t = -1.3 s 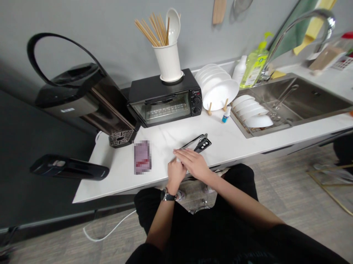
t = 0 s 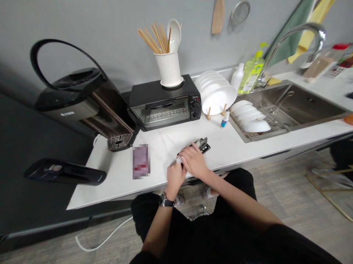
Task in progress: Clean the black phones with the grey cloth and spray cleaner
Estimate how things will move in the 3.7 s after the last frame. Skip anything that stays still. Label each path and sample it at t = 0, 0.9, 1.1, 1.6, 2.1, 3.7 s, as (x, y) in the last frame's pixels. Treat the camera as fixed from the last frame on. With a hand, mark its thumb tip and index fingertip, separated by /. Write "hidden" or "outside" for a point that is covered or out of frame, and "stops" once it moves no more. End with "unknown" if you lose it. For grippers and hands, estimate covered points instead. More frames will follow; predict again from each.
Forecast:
grey cloth: (181, 158) (195, 150) (201, 145) (200, 148) (184, 161) (182, 148)
right hand: (184, 155)/(180, 155) (196, 148)/(194, 148) (203, 144)/(199, 145) (199, 147)/(196, 149) (186, 159)/(181, 155) (184, 146)/(184, 148)

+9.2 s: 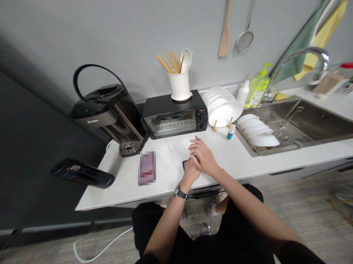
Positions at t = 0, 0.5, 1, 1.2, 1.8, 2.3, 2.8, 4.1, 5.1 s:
black phone: (196, 150) (202, 152) (209, 155) (210, 155) (204, 153) (205, 151) (208, 152) (206, 154) (201, 158)
grey cloth: hidden (200, 149) (213, 150) (213, 150) (204, 147) (209, 141) (213, 143) (213, 147) (211, 150)
left hand: (199, 161)/(201, 159) (201, 160)/(203, 158) (202, 163)/(205, 154) (204, 162)/(206, 154) (203, 161)/(206, 157) (203, 160)/(206, 155) (204, 160)/(206, 153) (203, 160)/(205, 153) (198, 164)/(198, 161)
right hand: (191, 156)/(188, 155) (198, 152)/(199, 145) (212, 149)/(212, 147) (217, 146)/(215, 148) (205, 148)/(201, 144) (202, 144)/(208, 139) (206, 146)/(212, 141) (207, 146)/(212, 145) (211, 151)/(209, 151)

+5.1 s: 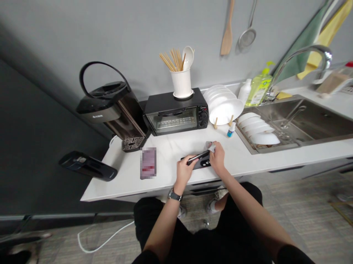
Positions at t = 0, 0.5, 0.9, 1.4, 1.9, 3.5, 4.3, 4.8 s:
grey cloth: (211, 147) (191, 159) (184, 168) (196, 151) (206, 143) hidden (203, 145) (200, 148)
left hand: (198, 160)/(198, 157) (195, 162)/(196, 165) unknown
right hand: (210, 147)/(208, 148) (192, 161)/(190, 152) (180, 176)/(176, 162) (196, 152)/(191, 150) (208, 140)/(204, 142) (185, 163)/(180, 159) (205, 140)/(201, 145) (199, 145)/(196, 147)

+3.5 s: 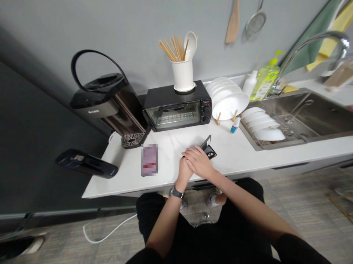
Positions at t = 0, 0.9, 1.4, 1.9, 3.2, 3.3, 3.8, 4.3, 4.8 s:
black phone: (201, 148) (202, 151) (199, 152) (202, 147) (199, 153) (201, 152) (200, 153) (201, 152) (196, 156)
grey cloth: hidden (206, 142) (203, 144) (189, 155) (196, 147) (203, 144) stops
left hand: (194, 159)/(198, 159) (201, 157)/(204, 152) (199, 157)/(201, 155) (196, 158)/(198, 159) (199, 158)/(201, 155) (201, 157)/(203, 152) (201, 158)/(203, 153) (199, 158)/(201, 152) (198, 157)/(197, 154)
right hand: (187, 160)/(182, 156) (208, 136)/(204, 141) (201, 141)/(199, 143) (189, 157)/(185, 151) (200, 146)/(195, 142) (204, 140)/(198, 139) (204, 144)/(198, 140) (207, 143)/(201, 141) (211, 144)/(201, 148)

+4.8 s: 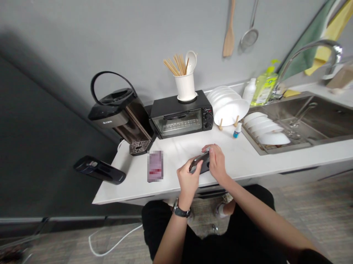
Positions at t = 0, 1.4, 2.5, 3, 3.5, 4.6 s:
black phone: (200, 161) (211, 156) (203, 168) (204, 169) (206, 165) (203, 166)
grey cloth: (208, 149) (210, 148) (214, 158) (208, 159) (202, 161) (211, 153)
left hand: (202, 161)/(201, 159) (212, 164)/(217, 162) (205, 176)/(197, 160) (204, 175)/(195, 159) (200, 175)/(193, 159) (204, 174)/(192, 158)
right hand: (214, 149)/(204, 153) (216, 138)/(212, 146) (207, 165)/(201, 161) (206, 168)/(202, 159) (203, 175)/(197, 166) (208, 170)/(204, 160)

